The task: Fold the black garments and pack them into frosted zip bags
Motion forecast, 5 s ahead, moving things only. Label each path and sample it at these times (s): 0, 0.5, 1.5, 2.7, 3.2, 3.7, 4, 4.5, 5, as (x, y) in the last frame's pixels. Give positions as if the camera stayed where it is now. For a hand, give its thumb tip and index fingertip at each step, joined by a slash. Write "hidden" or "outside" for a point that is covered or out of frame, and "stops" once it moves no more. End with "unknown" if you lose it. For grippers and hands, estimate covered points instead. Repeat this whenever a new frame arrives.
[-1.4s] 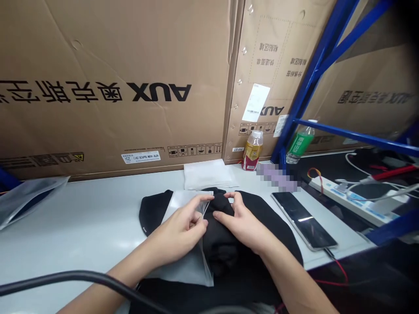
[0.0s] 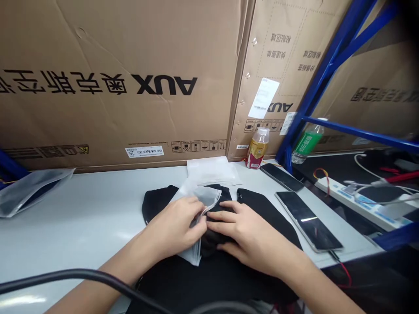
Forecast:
black garment: (213, 235) (204, 233) hidden hidden hidden hidden hidden hidden hidden
frosted zip bag: (193, 218) (194, 211) (203, 203) (214, 216) (216, 222) (221, 221) (225, 217) (133, 173) (126, 180)
black garment: (219, 275) (219, 275) (219, 275) (219, 275) (219, 275) (219, 275) (219, 275) (219, 275) (231, 240)
left hand: (205, 217)/(201, 226) (199, 205)/(204, 216) (201, 215)/(218, 202) (236, 234)/(231, 249) (188, 235)/(194, 225) (218, 242)/(225, 207) (217, 239)/(227, 203) (135, 189)/(153, 176) unknown
right hand: (223, 246)/(206, 230) (209, 239)/(196, 223) (233, 211)/(229, 215) (250, 229)/(251, 240) (239, 223)/(229, 209) (248, 244)/(231, 220) (254, 226)/(241, 229) (266, 219)/(257, 213) (261, 196)/(260, 196)

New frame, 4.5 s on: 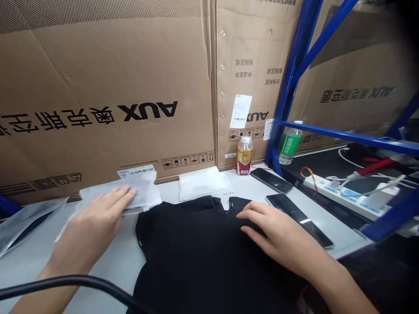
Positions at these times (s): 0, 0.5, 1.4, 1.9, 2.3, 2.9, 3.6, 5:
frosted zip bag: (118, 199) (111, 208) (97, 224) stops
black garment: (209, 257) (212, 255) (208, 252) (208, 262) (204, 244) (219, 234) (202, 238) (209, 241)
right hand: (247, 227)/(239, 222) (246, 204)/(245, 204) (211, 196)/(209, 201) (276, 307)/(257, 282) (255, 229)/(255, 229) (256, 206)/(269, 206) (230, 226)/(243, 227) (238, 220)/(228, 209)

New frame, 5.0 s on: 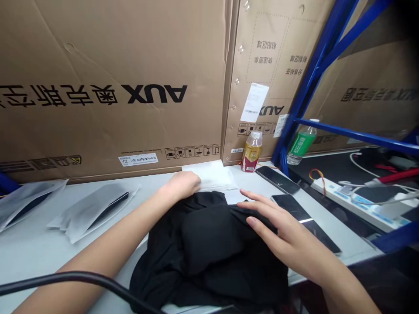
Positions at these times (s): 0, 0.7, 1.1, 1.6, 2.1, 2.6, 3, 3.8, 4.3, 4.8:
frosted zip bag: hidden hidden hidden hidden (216, 162) (214, 225) (181, 226) (183, 232) (186, 218) (182, 217)
left hand: (203, 187)/(200, 183) (192, 179)/(191, 183) (201, 199)/(210, 205) (204, 191)/(207, 197) (207, 168)/(211, 169) (209, 224)/(200, 240) (186, 202)/(169, 222) (198, 216)/(187, 237) (209, 220)/(201, 232) (208, 218)/(213, 203)
right hand: (249, 220)/(237, 206) (257, 213)/(247, 207) (235, 224)/(226, 205) (244, 224)/(234, 214) (252, 219)/(240, 206) (241, 228)/(235, 238) (216, 219)/(236, 225) unknown

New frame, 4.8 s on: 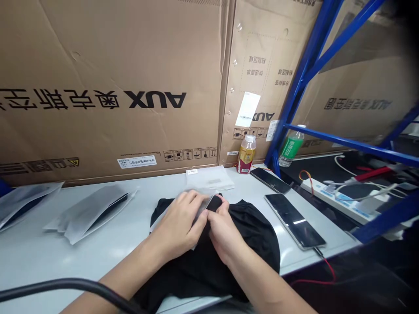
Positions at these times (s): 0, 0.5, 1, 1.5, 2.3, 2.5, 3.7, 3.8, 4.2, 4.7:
black garment: (208, 222) (211, 229) (214, 225) (218, 232) (221, 225) (224, 238) hidden hidden hidden hidden
frosted zip bag: (183, 214) (193, 210) (208, 204) (214, 211) (215, 204) (221, 217) (221, 219) (216, 219) (211, 224) (221, 220)
left hand: (207, 214)/(211, 201) (199, 230)/(227, 213) (203, 218)/(221, 209) (201, 236)/(215, 204) (195, 216)/(213, 208) (206, 238)/(224, 225) (219, 229)/(228, 211) (223, 233)/(227, 203) (209, 218)/(219, 205) (220, 210)/(223, 198)
right hand: (204, 210)/(217, 193) (234, 221)/(215, 214) (231, 222)/(219, 206) (241, 228)/(229, 213) (252, 218)/(243, 218) (258, 222)/(254, 220) (241, 232)/(230, 225) (232, 229)/(219, 211) (220, 236)/(210, 232) (260, 222)/(255, 216)

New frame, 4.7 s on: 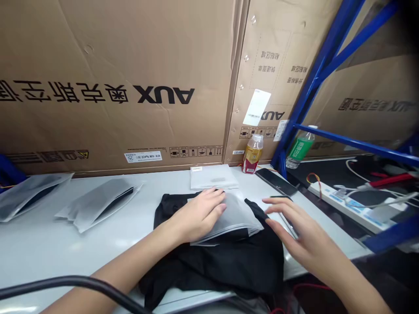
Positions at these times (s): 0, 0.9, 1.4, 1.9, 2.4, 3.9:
frosted zip bag: (226, 218) (227, 215) (224, 213) (224, 208) (233, 201) (100, 194)
black garment with white lettering: (216, 262) (216, 262) (216, 262) (216, 262) (216, 262) (209, 239)
left hand: (225, 208)/(228, 196) (231, 216)/(229, 197) (237, 236)/(243, 209) (228, 221)/(242, 208) (229, 213)/(243, 195) (195, 209)/(203, 201)
right hand: (267, 222)/(261, 216) (239, 239)/(228, 211) (256, 228)/(249, 228) (259, 235)/(243, 217) (263, 213)/(254, 212) (253, 250)/(236, 237)

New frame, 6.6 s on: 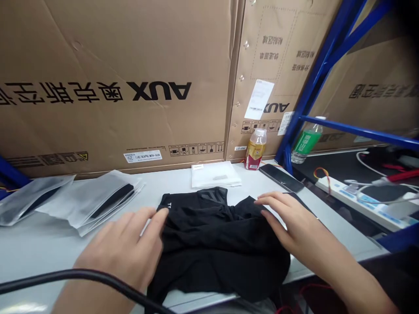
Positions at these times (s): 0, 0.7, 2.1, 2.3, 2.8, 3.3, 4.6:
black garment with white lettering: (216, 240) (221, 236) (199, 228) (205, 228) (212, 222) (207, 232) (216, 219)
frosted zip bag: hidden hidden hidden hidden hidden (196, 196) (182, 221)
left hand: (169, 239)/(186, 219) (222, 259)/(229, 225) (190, 207)/(191, 218) (204, 224)/(212, 204) (202, 224)/(212, 201) (185, 210)/(193, 196) (182, 219)/(196, 219)
right hand: (261, 216)/(252, 211) (261, 228)/(264, 224) (207, 222)/(204, 220) (209, 234)/(202, 210) (225, 183)/(222, 176) (222, 191)/(218, 196) (222, 223)/(210, 210)

